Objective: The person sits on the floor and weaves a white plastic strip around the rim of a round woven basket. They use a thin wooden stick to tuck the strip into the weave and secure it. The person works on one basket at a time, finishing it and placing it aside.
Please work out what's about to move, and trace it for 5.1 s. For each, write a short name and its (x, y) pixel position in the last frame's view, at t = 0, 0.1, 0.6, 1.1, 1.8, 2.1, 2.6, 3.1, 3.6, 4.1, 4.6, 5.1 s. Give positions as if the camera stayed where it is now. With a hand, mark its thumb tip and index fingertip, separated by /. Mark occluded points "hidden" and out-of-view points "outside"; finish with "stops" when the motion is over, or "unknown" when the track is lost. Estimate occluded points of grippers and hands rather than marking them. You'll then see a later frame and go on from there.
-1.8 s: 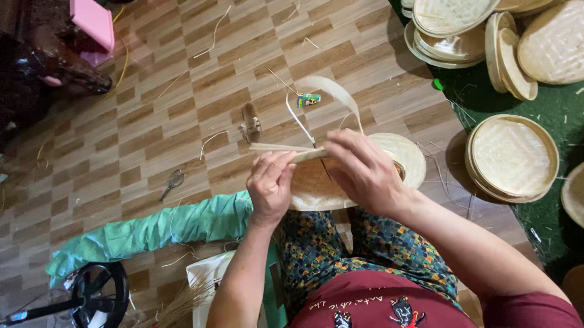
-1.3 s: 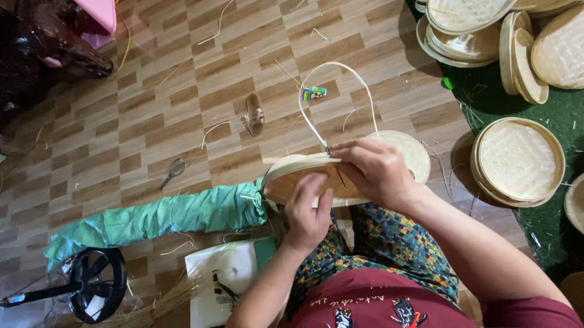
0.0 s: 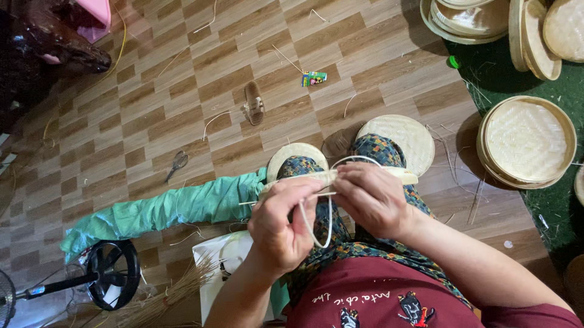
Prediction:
round woven bamboo basket: (338, 182) (336, 183) (334, 178) (336, 180) (338, 183) (336, 179) (329, 174) (331, 163) (334, 153) (328, 145) (327, 142) (327, 148)
white plastic strip: (321, 246) (320, 251) (313, 244) (298, 224) (304, 248) (323, 245) (310, 237) (310, 164) (317, 127) (318, 110) (324, 122) (318, 129)
thin needle stick: (315, 190) (313, 188) (309, 181) (305, 177) (311, 191) hidden hidden hidden hidden hidden hidden (316, 139)
left hand: (316, 191)/(306, 185) (311, 190)/(299, 184) (302, 181)/(293, 174) (288, 169)/(282, 164) (299, 188)/(291, 183) (324, 208)/(328, 197) (303, 178)/(301, 170) (300, 184)/(297, 172) (340, 152)/(338, 153) (325, 135)/(320, 128) (333, 136)/(331, 132) (322, 139)/(320, 144)
right hand: (331, 195)/(336, 181) (331, 199)/(338, 187) (328, 195)/(336, 185) (328, 197)/(336, 188) (331, 206)/(339, 198) (335, 203)/(338, 196) (324, 198)/(327, 188) (325, 173)/(327, 156) (326, 137)/(329, 126) (330, 127)/(328, 114) (332, 118)/(330, 110) (330, 118)/(325, 107)

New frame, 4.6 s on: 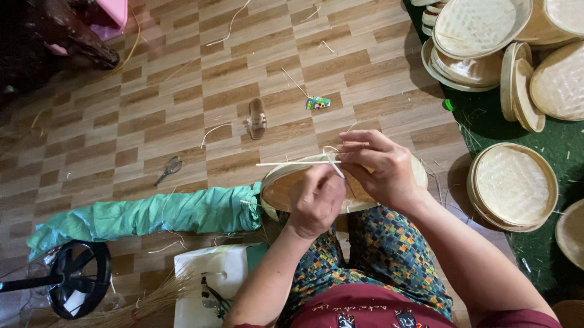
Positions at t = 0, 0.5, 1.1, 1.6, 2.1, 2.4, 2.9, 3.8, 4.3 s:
round woven bamboo basket: (336, 185) (334, 190) (339, 189) (337, 187) (337, 184) (337, 186) (339, 189) (338, 194) (339, 197)
white plastic strip: (334, 166) (327, 170) (329, 167) (332, 168) (328, 168) (330, 168) (330, 148) (337, 201) (348, 223)
left hand: (341, 179)/(340, 176) (329, 179)/(326, 183) (305, 166)/(300, 165) (308, 166)/(308, 156) (309, 160)/(306, 154) (322, 177)/(322, 169) (332, 157)/(330, 158) (339, 231)/(340, 227) (360, 268)/(354, 271)
right hand: (343, 164)/(342, 157) (340, 162)/(336, 152) (344, 158)/(338, 150) (339, 161)/(335, 150) (337, 159)/(333, 151) (337, 160)/(333, 154) (342, 174)/(336, 168) (341, 180)/(335, 171) (340, 182)/(334, 175)

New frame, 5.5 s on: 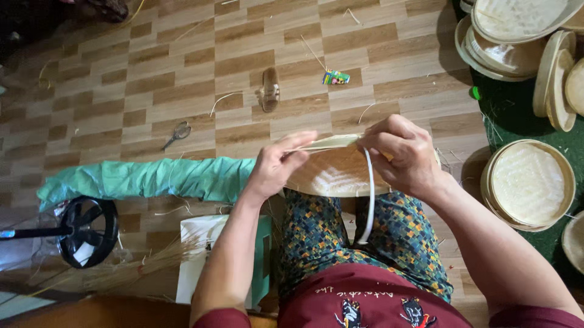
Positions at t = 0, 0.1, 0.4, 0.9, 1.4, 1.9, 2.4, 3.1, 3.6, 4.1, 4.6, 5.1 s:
round woven bamboo basket: (351, 169) (349, 168) (350, 167) (358, 156) (357, 148) (360, 142) (378, 127) (379, 115) (387, 119) (403, 137) (394, 158) (397, 159)
white plastic strip: (371, 196) (361, 193) (375, 185) (422, 154) (444, 151) (446, 145) (511, 120) (416, 163) (382, 153) (337, 189) (410, 84) (358, 138)
thin needle stick: (351, 246) (351, 246) (351, 246) (351, 246) (351, 246) (351, 246) (351, 246) (351, 246) hidden hidden hidden (369, 159)
left hand: (309, 153)/(316, 137) (320, 151)/(326, 137) (325, 147)/(329, 134) (303, 137)/(308, 126) (289, 128)/(299, 123) (293, 121)/(296, 114) (297, 118)/(298, 107) (296, 179)/(298, 178) (352, 199)/(356, 182) (244, 238)/(272, 221) (359, 57)/(385, 25) (359, 110)/(356, 101)
right hand: (370, 150)/(361, 144) (370, 151)/(360, 144) (372, 147)/(365, 140) (397, 125)/(400, 123) (407, 115)/(409, 115) (413, 105)/(419, 106) (457, 94)/(458, 93) (400, 104)/(404, 96) (404, 113)/(398, 105) (395, 150)/(391, 135) (382, 182)/(392, 160) (386, 187)/(420, 118)

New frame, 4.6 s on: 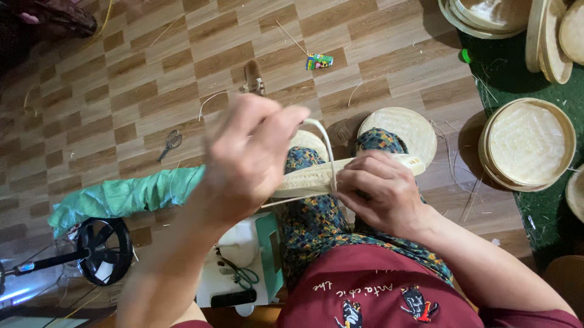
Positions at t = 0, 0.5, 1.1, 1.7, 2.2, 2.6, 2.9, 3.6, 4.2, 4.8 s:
round woven bamboo basket: (343, 177) (345, 177) (345, 178) (337, 182) (341, 169) (338, 170) (336, 163) (335, 162) (328, 148) (336, 139)
white plastic strip: (327, 146) (320, 156) (320, 164) (339, 171) (344, 169) (290, 183) (292, 167) (288, 177) (282, 117) (305, 104)
thin needle stick: hidden (333, 169) (333, 170) (331, 213) (329, 214) (234, 205) (223, 162) (169, 162) (229, 126) hidden
left hand: (291, 126)/(299, 113) (316, 134)/(314, 125) (320, 138)/(322, 132) (352, 160)/(355, 163) (337, 204)/(339, 186) (223, 211)/(231, 214) (213, 184)/(231, 168) (218, 165)/(232, 167) (212, 124)/(237, 122) (274, 123)/(267, 106)
right hand: (337, 196)/(341, 180) (342, 198)/(356, 146) (341, 200)/(353, 148) (338, 202)/(350, 152) (346, 184)/(350, 132) (342, 182)/(349, 129) (341, 172)/(343, 158) (345, 174)/(335, 164) (342, 126)/(333, 116) (351, 103)/(350, 95)

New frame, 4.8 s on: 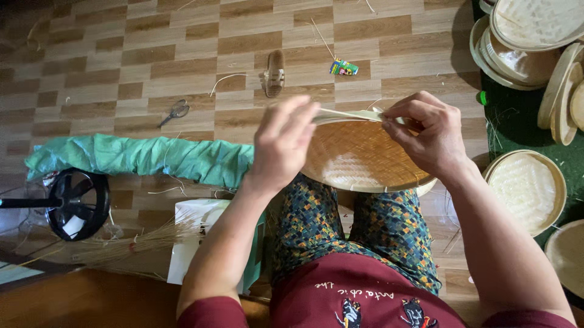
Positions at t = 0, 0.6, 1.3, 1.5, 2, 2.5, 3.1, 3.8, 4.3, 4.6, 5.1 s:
round woven bamboo basket: (365, 153) (363, 159) (361, 160) (363, 162) (368, 160) (371, 162) (376, 148) (367, 152) (361, 155) (359, 162) (355, 178)
white plastic strip: (345, 114) (358, 116) (370, 110) (370, 110) (373, 111) (372, 123) hidden hidden (345, 108) (346, 130) (335, 156)
green-handled scissors: (234, 262) (234, 262) (234, 262) (234, 262) (234, 262) (234, 262) (234, 262) (234, 262) (212, 247) (251, 222) (308, 207)
left hand: (312, 124)/(312, 107) (327, 126)/(319, 123) (328, 135)/(328, 125) (329, 141)/(328, 132) (331, 133)/(329, 125) (326, 140)/(326, 131) (207, 174)/(202, 167) (210, 234)/(203, 238) (233, 241)/(227, 236) (268, 215)/(259, 211) (290, 225)/(280, 205)
right hand: (385, 123)/(386, 116) (374, 137)/(366, 113) (361, 139)/(368, 130) (362, 143)/(370, 134) (369, 140)/(375, 123) (388, 147)/(386, 129) (396, 124)/(391, 111) unknown

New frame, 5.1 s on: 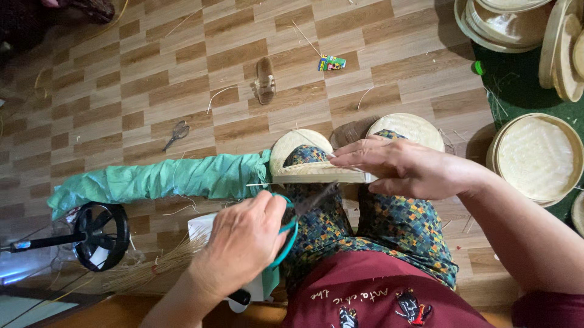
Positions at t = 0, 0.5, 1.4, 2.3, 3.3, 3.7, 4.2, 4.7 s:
round woven bamboo basket: (356, 173) (360, 176) (370, 172) stops
white plastic strip: (327, 155) (326, 153) hidden (380, 196) hidden hidden hidden hidden
thin needle stick: hidden hidden hidden (404, 206) (356, 175) (362, 154) (377, 151) (371, 144)
green-handled scissors: (294, 217) (303, 200) (239, 254) (232, 252) stops
left hand: (291, 234)/(278, 215) (301, 209)/(289, 198) (246, 239)/(240, 244) (358, 191)/(358, 180) (336, 165)/(333, 156) (260, 134)/(259, 134) (246, 145)/(246, 154) (258, 157)/(252, 153)
right hand: (376, 191)/(330, 160) (373, 195)/(330, 159) (364, 113)/(357, 107) (402, 210)/(399, 214) (343, 183)/(333, 156) (357, 165)/(352, 147) (368, 161)/(365, 139) (361, 157)/(355, 130)

